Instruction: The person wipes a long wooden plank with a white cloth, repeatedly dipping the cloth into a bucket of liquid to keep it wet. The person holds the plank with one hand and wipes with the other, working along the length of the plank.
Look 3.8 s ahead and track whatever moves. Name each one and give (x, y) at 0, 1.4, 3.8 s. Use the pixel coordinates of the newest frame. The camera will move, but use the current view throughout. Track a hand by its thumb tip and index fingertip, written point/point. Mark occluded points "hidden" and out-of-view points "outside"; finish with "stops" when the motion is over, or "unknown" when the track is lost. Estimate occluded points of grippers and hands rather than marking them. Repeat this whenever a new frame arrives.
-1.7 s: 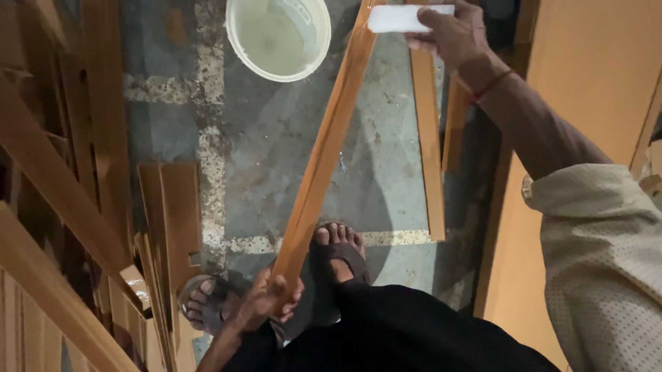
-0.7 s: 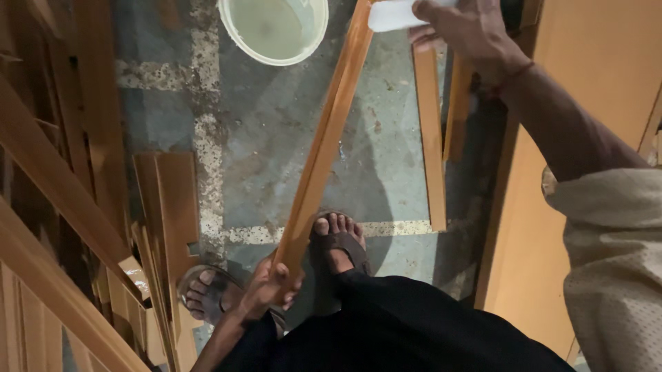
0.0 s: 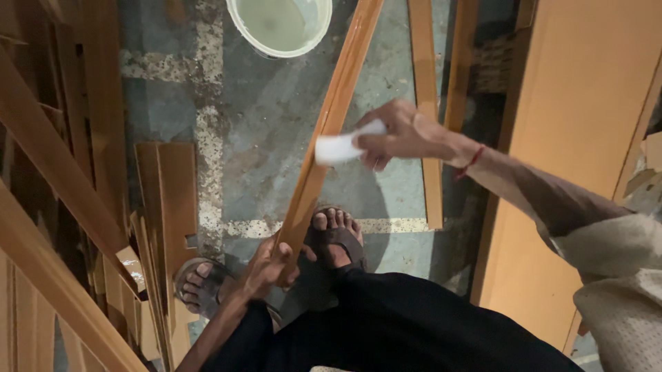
long brown angled wooden plank: (335, 114) (334, 115) (353, 104)
white foam wiping cloth: (351, 143) (383, 100) outside
left hand: (288, 240)/(305, 234) (271, 245)/(305, 235) (284, 239)/(300, 250)
right hand: (363, 135)/(357, 131) (416, 107)/(392, 102) outside

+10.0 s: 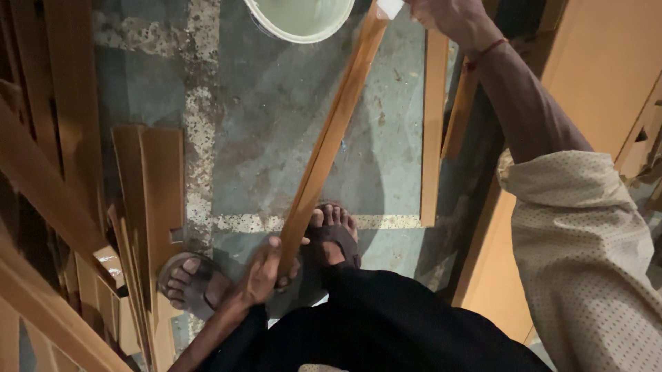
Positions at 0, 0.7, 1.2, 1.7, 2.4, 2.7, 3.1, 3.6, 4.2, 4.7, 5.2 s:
long brown angled wooden plank: (343, 105) (340, 106) (340, 108) (335, 109) (334, 115) stops
white foam wiping cloth: (390, 7) (373, 25) (368, 39) (359, 56) (350, 86) (375, 83) (366, 95) (396, 100) (357, 138) (386, 91) (338, 158)
right hand: outside/(402, 4) outside/(401, 10) (372, 34)/(378, 42) (361, 61)/(367, 58) (348, 98)/(357, 100) (369, 91)/(369, 90) (361, 101)/(363, 99) (388, 109)/(388, 103) (356, 144)/(357, 140) (377, 92)/(380, 87) (338, 167)/(339, 159)

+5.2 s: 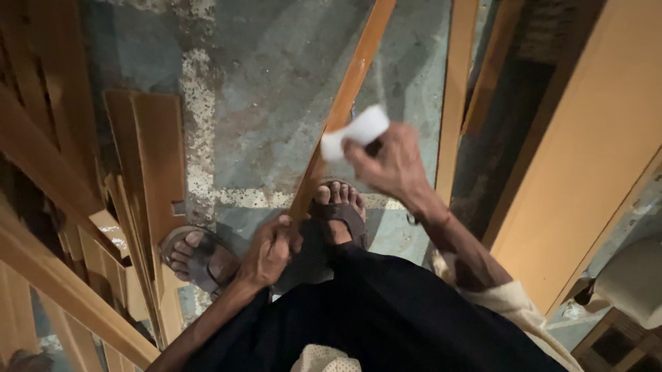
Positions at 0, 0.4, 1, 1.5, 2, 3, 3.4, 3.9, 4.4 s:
long brown angled wooden plank: (351, 87) (353, 76) (359, 62) (343, 80) (350, 81) (346, 84) stops
white foam wiping cloth: (354, 131) outside outside outside outside outside outside outside outside
left hand: (285, 213)/(306, 221) (281, 211)/(306, 218) (270, 206)/(306, 214) (266, 205)/(296, 211) (271, 208)/(289, 246) (270, 209)/(289, 236) (269, 208)/(287, 239) (272, 209)/(290, 241) (271, 211)/(289, 235)
right hand: (354, 140)/(354, 132) outside outside outside outside outside outside outside outside

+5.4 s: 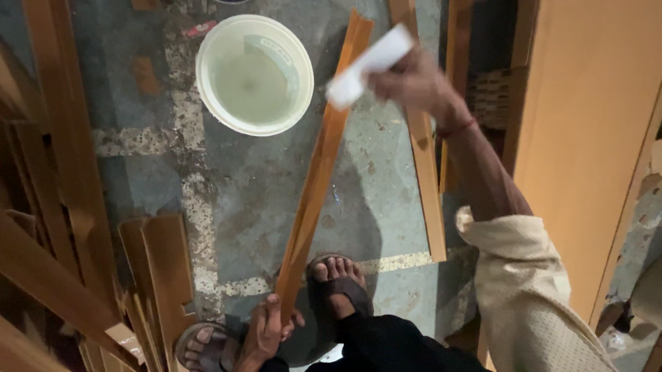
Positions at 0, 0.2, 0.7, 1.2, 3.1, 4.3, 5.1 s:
white foam wiping cloth: (369, 65) (381, 1) (385, 57) (364, 20) (347, 55) (344, 140) (358, 142)
left hand: (272, 293)/(293, 315) (272, 294)/(295, 323) (275, 292)/(296, 321) (272, 291)/(295, 307) (279, 257)/(315, 275) (274, 269)/(312, 269) (277, 271)/(313, 272)
right hand: (373, 68)/(372, 63) outside/(397, 13) (387, 62)/(388, 58) (374, 3)/(378, 18) (358, 38)/(361, 50) (346, 146)/(347, 141) (353, 149)/(349, 141)

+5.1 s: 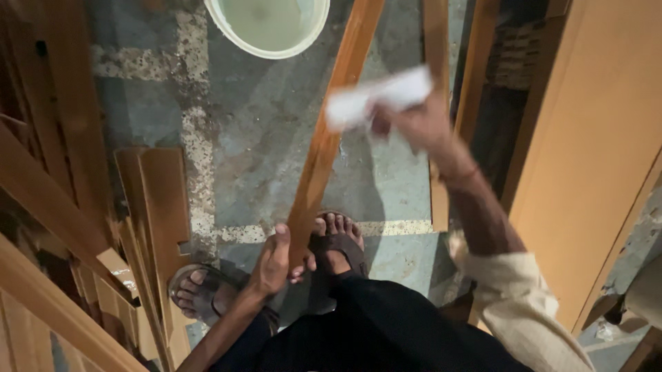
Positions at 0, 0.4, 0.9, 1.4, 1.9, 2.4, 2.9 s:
white foam wiping cloth: (379, 97) (376, 57) (373, 9) (388, 40) (365, 113) (350, 176) (376, 62)
left hand: (279, 225)/(315, 231) (277, 224)/(315, 232) (278, 226)/(313, 232) (282, 231)/(315, 234) (283, 233)/(317, 235) (273, 235)/(311, 245) (286, 238)/(310, 243)
right hand: (372, 103)/(369, 95) outside (399, 4)/(401, 19) (384, 51)/(386, 44) (366, 124)/(354, 113) (351, 186)/(340, 170) (361, 73)/(375, 75)

